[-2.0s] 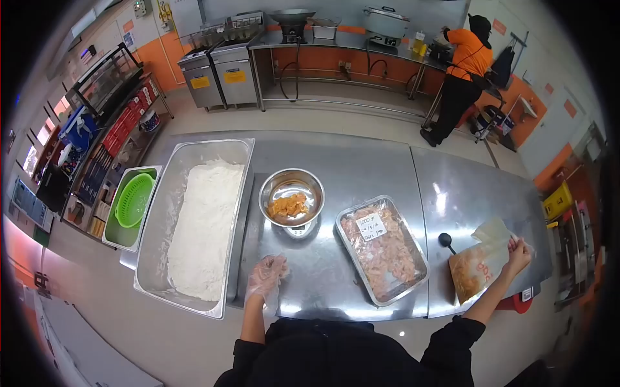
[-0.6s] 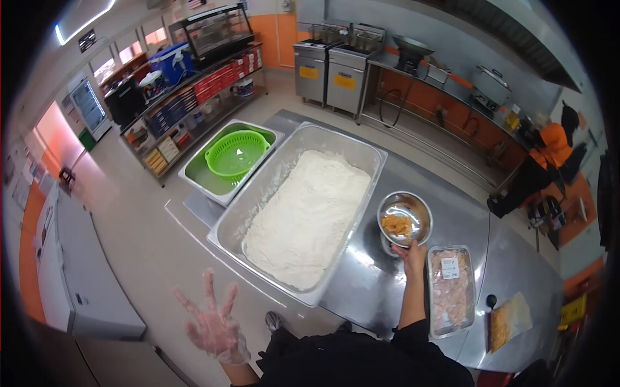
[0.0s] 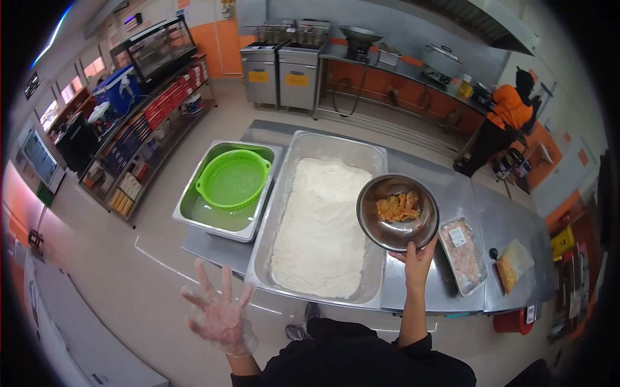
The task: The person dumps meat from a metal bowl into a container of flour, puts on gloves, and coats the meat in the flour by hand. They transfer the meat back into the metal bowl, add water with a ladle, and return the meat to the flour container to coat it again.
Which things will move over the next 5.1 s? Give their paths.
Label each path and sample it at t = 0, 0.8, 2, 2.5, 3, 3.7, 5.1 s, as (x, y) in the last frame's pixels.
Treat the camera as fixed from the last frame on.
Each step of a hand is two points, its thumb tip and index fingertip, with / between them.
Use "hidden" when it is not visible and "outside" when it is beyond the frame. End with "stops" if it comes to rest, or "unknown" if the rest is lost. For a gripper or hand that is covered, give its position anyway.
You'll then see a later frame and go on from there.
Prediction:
round metal bowl: (397, 213) (350, 223) (405, 256) stops
clump of marinated meat: (397, 207) (330, 266) stops
left hand: (195, 316)/(182, 279) (215, 259)/(226, 230) (342, 209)/(329, 177) (517, 299)/(506, 260) (559, 312)/(564, 302) (572, 269)/(575, 266) (570, 267)/(567, 260)
right hand: (412, 243)/(433, 223) (379, 247)/(387, 224) (402, 272)/(405, 268) (466, 335)/(471, 332) (529, 337)/(529, 329) (551, 317)/(549, 317) (570, 260)/(572, 262)

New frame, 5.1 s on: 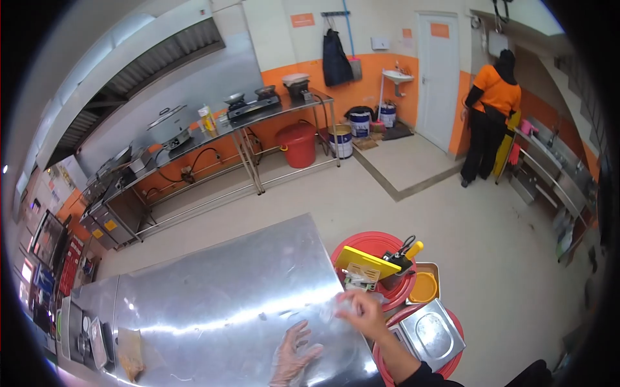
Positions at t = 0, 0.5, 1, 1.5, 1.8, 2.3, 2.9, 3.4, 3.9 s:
clear plastic glove: (334, 309) outside hidden hidden hidden hidden hidden hidden hidden
left hand: (322, 346)/(305, 323) outside unknown
right hand: (338, 314)/(359, 311) outside outside unknown

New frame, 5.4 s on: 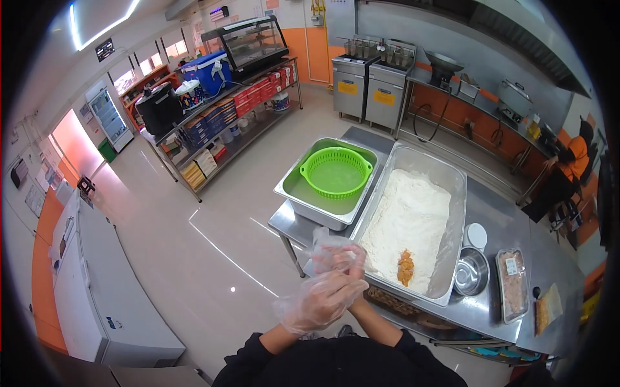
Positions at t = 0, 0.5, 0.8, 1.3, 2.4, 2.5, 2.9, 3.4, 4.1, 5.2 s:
clump of marinated meat: (405, 268) (405, 268) (405, 268) (405, 268) (405, 268) (405, 268) (405, 268) (405, 268) (405, 268) (401, 221)
clear plastic glove: (332, 253) (299, 252) (295, 258) (295, 258) hidden hidden hidden hidden hidden hidden
left hand: (351, 296)/(357, 289) (311, 283)/(307, 274) (298, 289)/(294, 286) (309, 291)/(307, 288) (338, 294)/(338, 290) (337, 294)/(337, 290) (345, 291)/(343, 288) (356, 296)/(357, 292) (390, 228)/(389, 210) (381, 216)/(371, 200)
right hand: (328, 267)/(337, 247) (329, 252)/(307, 239) (312, 251)/(303, 233) (321, 241)/(295, 231) (357, 244)/(343, 223) (357, 244)/(343, 223) (359, 232)/(334, 217) (388, 226)/(365, 207) (419, 214)/(418, 202) (398, 233)/(402, 230)

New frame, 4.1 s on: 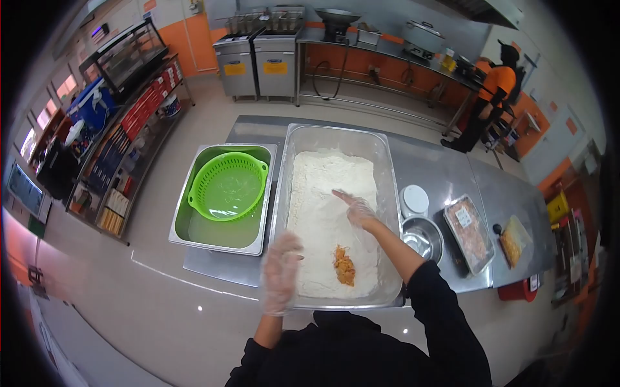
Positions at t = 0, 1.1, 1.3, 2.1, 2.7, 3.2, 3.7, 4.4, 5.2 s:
clump of marinated meat: (344, 266) (317, 238) (311, 237) hidden hidden hidden hidden hidden hidden
left hand: (304, 260)/(297, 237) (288, 245)/(271, 226) (287, 245)/(272, 228) (283, 247)/(263, 229) (282, 247)/(260, 229) (284, 246)/(262, 228) (283, 244)/(263, 228) (283, 245)/(264, 229) (258, 250)/(241, 238)
right hand: (341, 205)/(335, 190) (320, 240)/(325, 230) (331, 222)/(330, 214) (306, 257)/(308, 228) (319, 267)/(319, 244) (307, 259)/(304, 237) (341, 224)/(338, 215) (358, 272)/(357, 269) (303, 289)/(293, 274)

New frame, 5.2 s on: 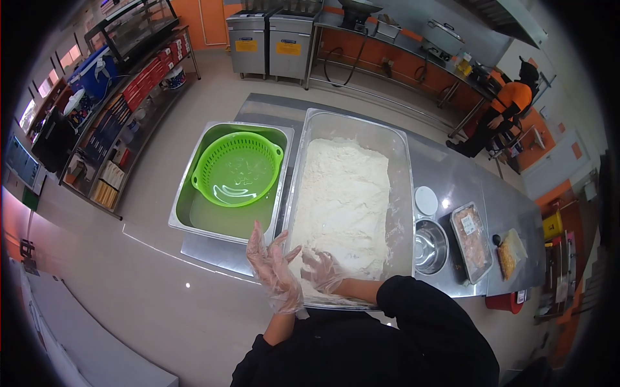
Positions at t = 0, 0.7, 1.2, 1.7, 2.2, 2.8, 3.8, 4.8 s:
left hand: (276, 248)/(256, 232) (282, 245)/(261, 229) (283, 246)/(262, 228) (286, 246)/(266, 226) (300, 242)/(287, 224) (303, 243)/(286, 223) (294, 244)/(276, 225) (290, 243)/(271, 226)
right hand: (308, 284)/(299, 267) (324, 248)/(332, 245) (318, 255)/(311, 239) (326, 246)/(336, 247) (329, 252)/(329, 240) (331, 246)/(341, 242) (326, 259)/(329, 255) (312, 265)/(312, 244)

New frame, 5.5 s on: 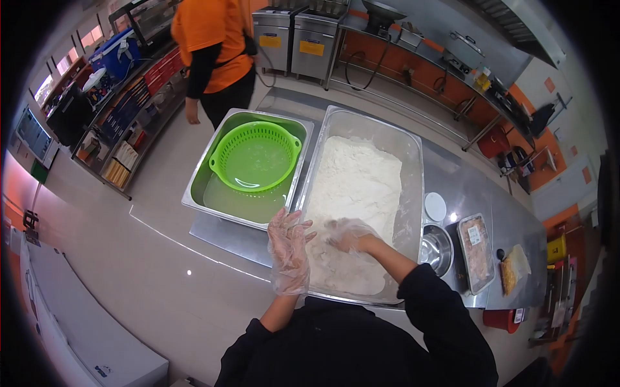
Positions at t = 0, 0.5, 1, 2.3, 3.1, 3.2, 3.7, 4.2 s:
clump of marinated meat: hidden hidden hidden (335, 253) (362, 244) (370, 241) (368, 240) (355, 243)
left hand: (300, 228)/(283, 211) (302, 228)/(285, 210) (304, 228)/(288, 210) (306, 230)/(291, 212) (363, 258)/(358, 239) (370, 256)/(365, 243) (355, 246)/(346, 236) (359, 243)/(354, 238)
right hand: (320, 243)/(327, 235) (325, 257)/(326, 246) (340, 276)/(350, 256) (348, 249)/(344, 239) (363, 246)/(363, 240) (371, 243)/(372, 237) (389, 239)/(389, 234) (363, 249)/(363, 244)

